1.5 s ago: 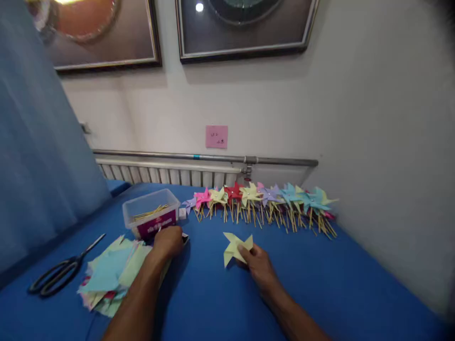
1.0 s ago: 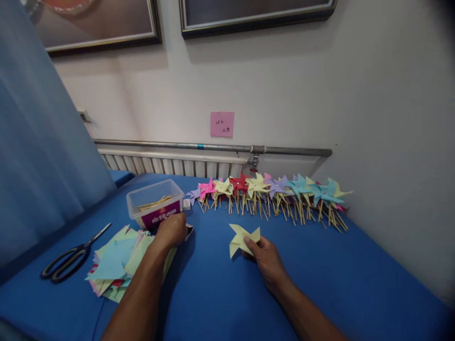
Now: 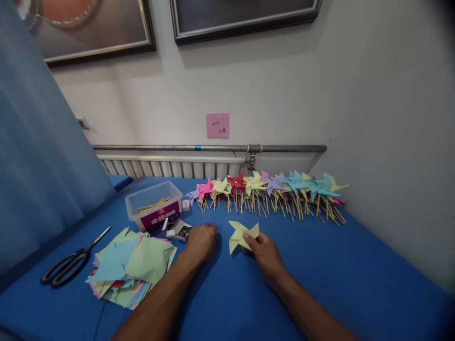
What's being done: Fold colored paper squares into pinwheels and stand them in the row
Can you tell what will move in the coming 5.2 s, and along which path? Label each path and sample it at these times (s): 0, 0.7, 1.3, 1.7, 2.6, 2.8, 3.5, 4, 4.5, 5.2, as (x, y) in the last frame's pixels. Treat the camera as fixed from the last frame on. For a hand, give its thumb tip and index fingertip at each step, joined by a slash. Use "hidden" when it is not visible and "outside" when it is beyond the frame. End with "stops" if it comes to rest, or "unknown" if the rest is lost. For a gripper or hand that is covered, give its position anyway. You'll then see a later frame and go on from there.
left hand: (212, 237)/(213, 236) (212, 233)/(216, 233) (214, 236)/(214, 237) (211, 240)/(213, 242) (240, 238)/(240, 244) (241, 241)/(241, 247) (240, 238)/(240, 246) (236, 237)/(237, 243) (236, 236)/(233, 235) (236, 237)/(232, 235)

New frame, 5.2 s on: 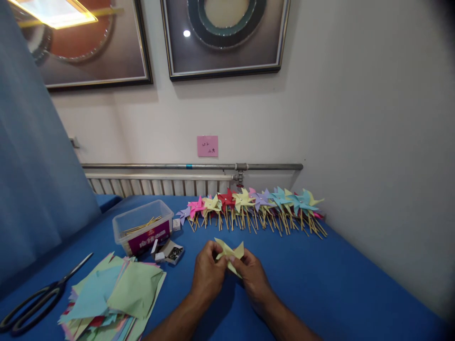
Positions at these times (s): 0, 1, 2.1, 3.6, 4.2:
left hand: (226, 255)/(221, 254) (226, 256)/(223, 252) (227, 255)/(224, 251) (227, 245)/(222, 257) (231, 254)/(226, 258)

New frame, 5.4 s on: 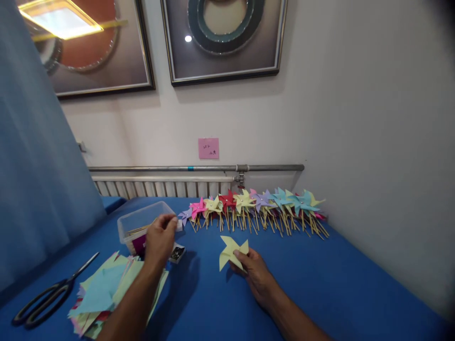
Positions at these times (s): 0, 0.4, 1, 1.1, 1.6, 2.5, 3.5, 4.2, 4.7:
thin wooden stick: hidden hidden hidden (165, 201) (215, 243) (221, 255) (223, 257) stops
left hand: (176, 217)/(176, 217) (154, 226)/(154, 227) unknown

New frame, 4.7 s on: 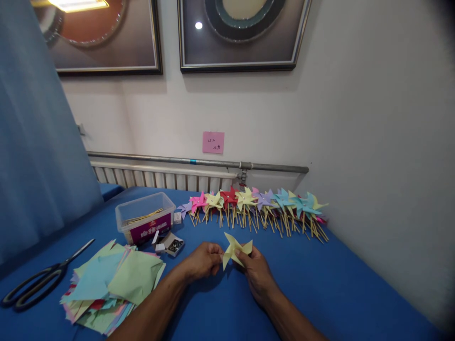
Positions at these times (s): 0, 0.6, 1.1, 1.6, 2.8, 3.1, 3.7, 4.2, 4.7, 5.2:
pale yellow paper pinwheel: (236, 250) (236, 250) (243, 244) (234, 234) (210, 202) (198, 197) (197, 202) stops
thin wooden stick: (223, 254) (223, 253) (226, 255) (219, 245) (205, 218) hidden hidden hidden hidden hidden
left hand: (226, 256)/(223, 261) (225, 257)/(223, 260) (220, 257)/(221, 261) (213, 248)/(214, 252) (207, 220)/(206, 225) (195, 210)/(193, 213) (202, 222)/(204, 223) (220, 255)/(220, 258) (224, 260)/(222, 263) (222, 259)/(221, 262)
right hand: (235, 247)/(237, 247) (235, 247)/(238, 247) (242, 242)/(245, 241) (248, 235)/(248, 241) (216, 268)/(221, 279) (216, 269)/(220, 279) (218, 263)/(224, 275) (225, 254)/(229, 268) stops

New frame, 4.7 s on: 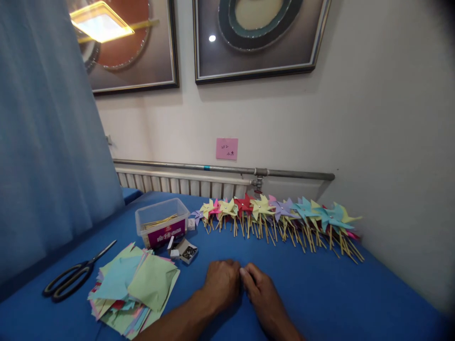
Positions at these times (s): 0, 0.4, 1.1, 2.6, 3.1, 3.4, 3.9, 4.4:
left hand: (240, 273)/(238, 276) (237, 272)/(236, 275) (232, 270)/(232, 272) (235, 276)/(234, 274) (219, 261)/(217, 262) (170, 275)/(172, 259) (159, 282)/(159, 261) (157, 283)/(153, 260)
right hand: (241, 267)/(246, 283) (240, 269)/(245, 285) (237, 271)/(239, 285) (237, 274)/(238, 285) stops

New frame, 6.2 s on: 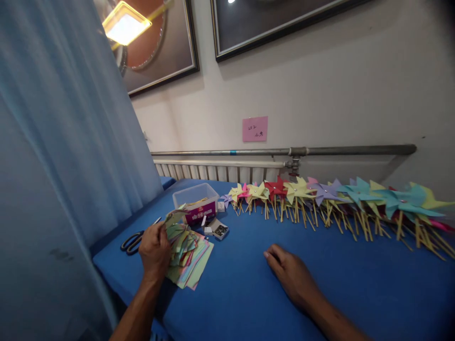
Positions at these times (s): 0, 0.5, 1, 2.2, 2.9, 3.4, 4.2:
stack of colored paper squares: (179, 239) (176, 233) (176, 230) (178, 246) stops
left hand: (162, 227)/(165, 223) (167, 223)/(167, 226) (167, 221)/(165, 221) (175, 251)/(178, 247) (172, 249)/(175, 244) stops

